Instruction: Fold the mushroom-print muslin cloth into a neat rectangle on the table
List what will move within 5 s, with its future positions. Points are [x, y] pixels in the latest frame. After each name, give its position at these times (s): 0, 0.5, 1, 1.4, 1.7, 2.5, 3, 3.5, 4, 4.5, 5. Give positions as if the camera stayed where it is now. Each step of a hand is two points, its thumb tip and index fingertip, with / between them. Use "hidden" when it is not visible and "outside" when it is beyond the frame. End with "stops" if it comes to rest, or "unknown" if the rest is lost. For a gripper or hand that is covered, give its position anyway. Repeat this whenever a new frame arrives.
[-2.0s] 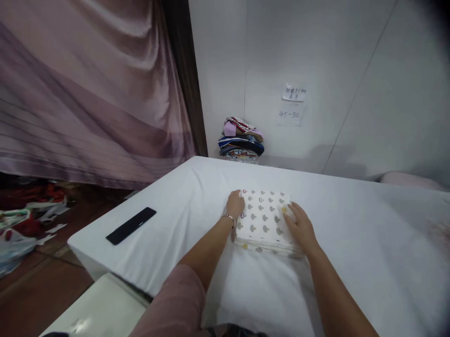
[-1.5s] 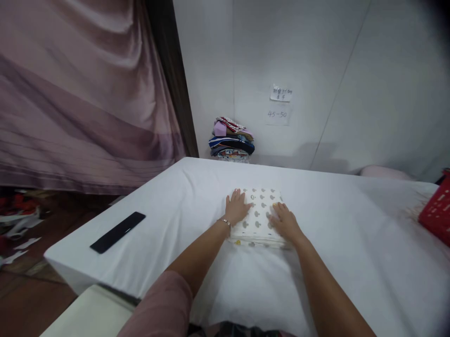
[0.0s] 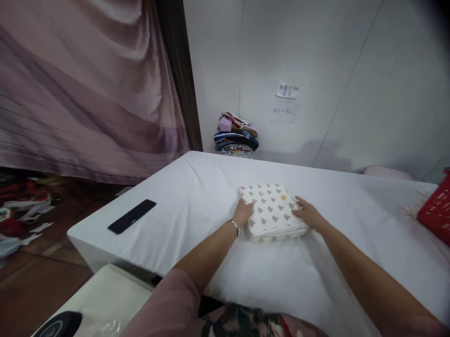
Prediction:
folded white mushroom-print muslin cloth: [272, 209] [290, 212] [291, 213] [290, 212] [290, 212] [287, 212] [286, 213] [287, 212] [289, 212] [291, 221] [295, 221]
left hand: [253, 205]/[251, 200] [253, 209]/[252, 200] [252, 202]/[256, 199] [253, 200]/[257, 194] [282, 212]/[282, 203] [280, 214]/[281, 205] [280, 214]/[281, 205] [280, 213]/[281, 205] [284, 215]/[282, 207] [265, 222]/[266, 214] [264, 225]/[264, 227]
right hand: [292, 210]/[292, 198] [293, 217]/[291, 209] [291, 222]/[288, 213] [290, 221]/[287, 212] [290, 220]/[288, 211] [293, 202]/[294, 195] [286, 198]/[287, 190] [297, 204]/[300, 196] [314, 207]/[319, 204] [317, 224]/[322, 222] [287, 234]/[283, 224]

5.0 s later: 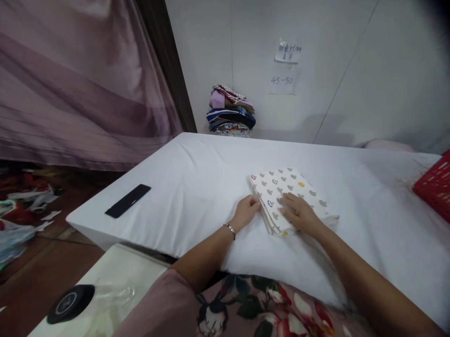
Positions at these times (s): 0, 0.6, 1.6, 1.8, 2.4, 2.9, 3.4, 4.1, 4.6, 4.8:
folded white mushroom-print muslin cloth: [289, 198] [290, 198] [289, 199] [290, 198] [289, 197] [290, 197] [286, 202] [285, 202] [290, 192] [288, 189]
left hand: [258, 204]/[258, 205] [263, 205]/[261, 210] [254, 186]/[254, 187] [254, 177]/[251, 181] [253, 177]/[249, 176] [271, 186]/[270, 179] [271, 189]/[270, 181] stops
right hand: [281, 211]/[277, 201] [280, 231]/[274, 220] [277, 229]/[274, 228] [275, 231]/[271, 226] [272, 232]/[266, 224] [274, 234]/[266, 224] [278, 184]/[280, 175] [293, 181]/[303, 178] [296, 171]/[299, 164] [301, 174]/[301, 168]

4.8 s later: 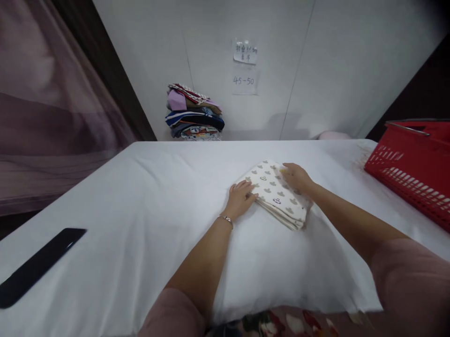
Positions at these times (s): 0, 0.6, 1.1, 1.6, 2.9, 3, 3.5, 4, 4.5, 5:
folded white mushroom-print muslin cloth: [274, 191] [280, 187] [279, 188] [280, 188] [280, 189] [280, 189] [279, 188] [270, 194] [270, 201] [266, 199]
left hand: [256, 195]/[257, 187] [261, 198]/[266, 197] [258, 201]/[264, 197] [260, 196]/[263, 197] [243, 194]/[247, 187] [240, 192]/[243, 184] [238, 188]/[241, 180] [229, 196]/[234, 191] [239, 210]/[245, 198] [259, 203]/[253, 190]
right hand: [283, 173]/[281, 166] [285, 211]/[281, 210] [285, 216]/[281, 213] [286, 214]/[282, 212] [289, 222]/[280, 212] [289, 222]/[280, 213] [284, 224]/[279, 208] [289, 229]/[280, 217] [287, 238]/[277, 218] [273, 203]/[275, 191]

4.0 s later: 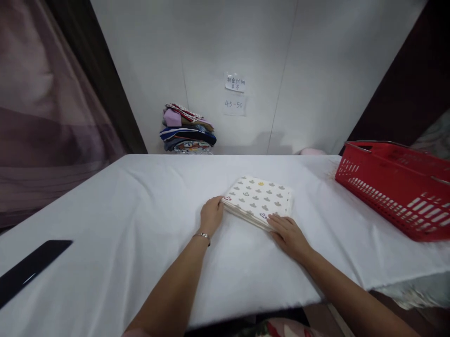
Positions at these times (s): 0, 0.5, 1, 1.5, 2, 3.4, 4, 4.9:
left hand: [220, 204]/[226, 199] [230, 215]/[235, 205] [248, 209]/[243, 198] [245, 203]/[236, 194] [246, 203]/[237, 195] [239, 203]/[240, 195] [240, 201]/[236, 195] [236, 196]/[237, 196]
right hand: [275, 231]/[266, 220] [272, 238]/[264, 221] [260, 209]/[263, 198] [262, 199]/[264, 191] [266, 195]/[270, 188] [256, 235]/[253, 216] [257, 207]/[257, 201] [256, 210]/[258, 202]

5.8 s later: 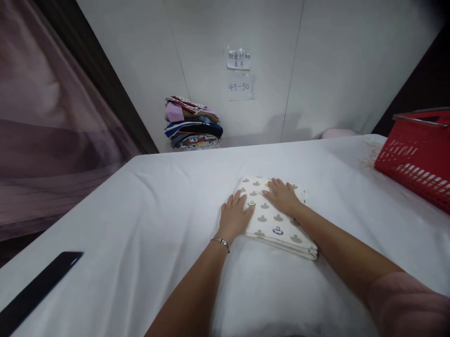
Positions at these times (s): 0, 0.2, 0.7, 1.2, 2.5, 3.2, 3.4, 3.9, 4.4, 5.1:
folded white mushroom-print muslin cloth: [272, 213] [273, 213] [274, 215] [275, 215] [273, 214] [269, 213] [268, 207] [269, 210] [263, 204] [254, 201]

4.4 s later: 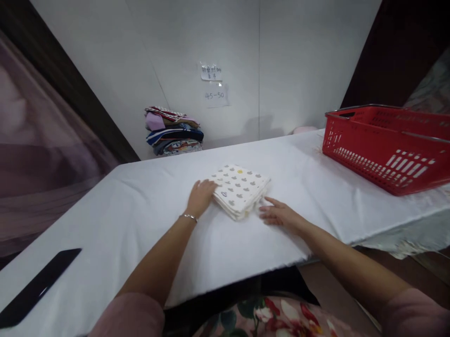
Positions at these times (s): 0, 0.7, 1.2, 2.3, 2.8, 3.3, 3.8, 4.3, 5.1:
folded white mushroom-print muslin cloth: [237, 188] [230, 186] [230, 188] [227, 187] stops
left hand: [211, 194]/[218, 188] [228, 210]/[228, 202] [226, 206]/[228, 204] [224, 203]/[228, 205] [224, 205]/[229, 205] [226, 205]/[229, 204] [227, 207]/[229, 204] [227, 209]/[230, 204] [234, 217]/[235, 202]
right hand: [267, 205]/[266, 195] [262, 189]/[259, 183] [262, 189]/[258, 186] [255, 196]/[252, 195] [252, 197]/[248, 194] [250, 197]/[247, 198] [253, 197]/[248, 199] [247, 205]/[241, 196] [247, 195]/[245, 188]

